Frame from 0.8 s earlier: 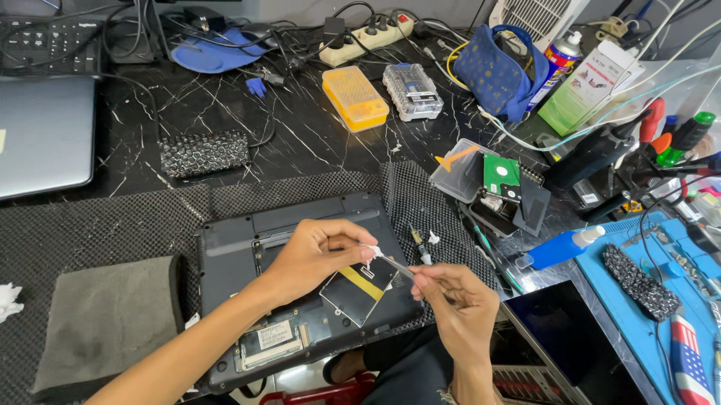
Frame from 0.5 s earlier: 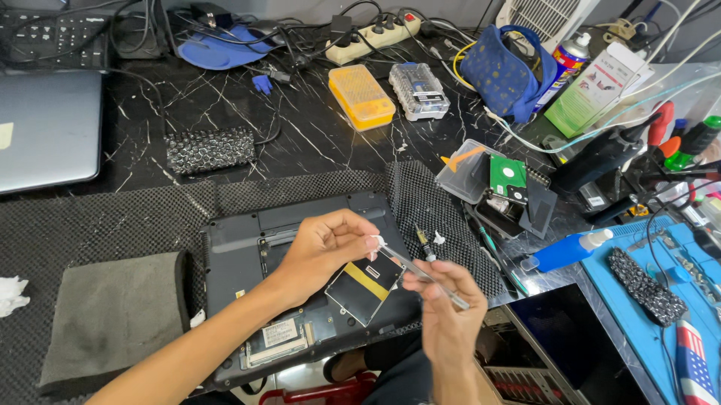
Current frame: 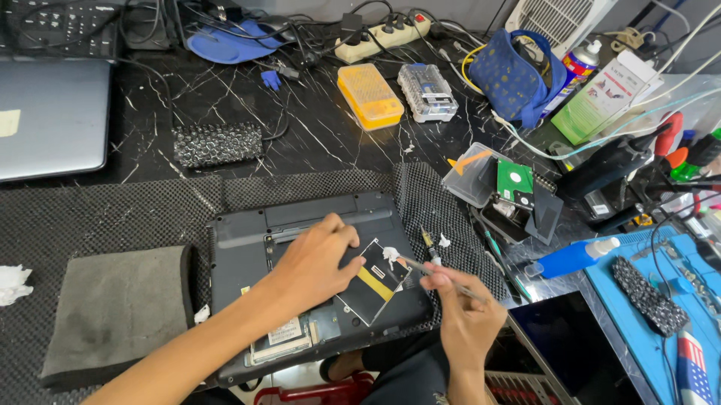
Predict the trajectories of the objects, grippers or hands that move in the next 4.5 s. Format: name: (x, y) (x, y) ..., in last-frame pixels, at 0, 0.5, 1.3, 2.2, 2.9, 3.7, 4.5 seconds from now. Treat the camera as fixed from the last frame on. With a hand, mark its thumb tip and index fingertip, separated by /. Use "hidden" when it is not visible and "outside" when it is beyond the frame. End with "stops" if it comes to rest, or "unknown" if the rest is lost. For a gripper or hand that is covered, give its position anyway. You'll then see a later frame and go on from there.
black drive caddy with yellow tape stripe: (373, 283) (366, 280) (347, 285) (344, 283) (342, 297) (336, 293) (352, 251)
metal tweezers: (439, 278) (432, 272) (448, 275) (432, 272) (375, 270) (362, 271) (376, 244)
small white tissue wad: (391, 255) (383, 246) (393, 259) (374, 261) (320, 265) (314, 259) (341, 217)
left hand: (361, 258)/(353, 247) (360, 248)/(375, 248) (356, 245)/(372, 252) (359, 227)/(373, 260) (331, 199)/(376, 279) (321, 193)/(371, 272) (327, 192)/(356, 207)
right hand: (436, 274)/(434, 265) (432, 270)/(432, 265) (456, 268)/(449, 267) (434, 264)/(429, 263) (371, 273)/(369, 263) (358, 278)/(357, 267) (375, 251)/(375, 244)

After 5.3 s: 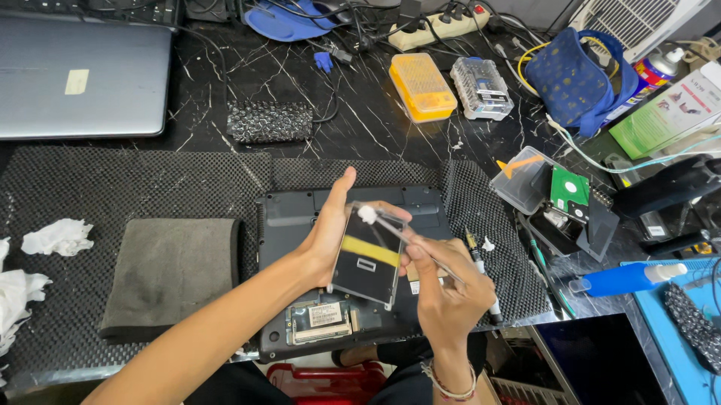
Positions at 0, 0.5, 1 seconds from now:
metal tweezers: (415, 246) (411, 245) (431, 247)
small white tissue wad: (367, 214) (366, 210) (386, 213)
right hand: (413, 245)/(412, 237) (407, 243)/(407, 233) (432, 246)/(435, 242)

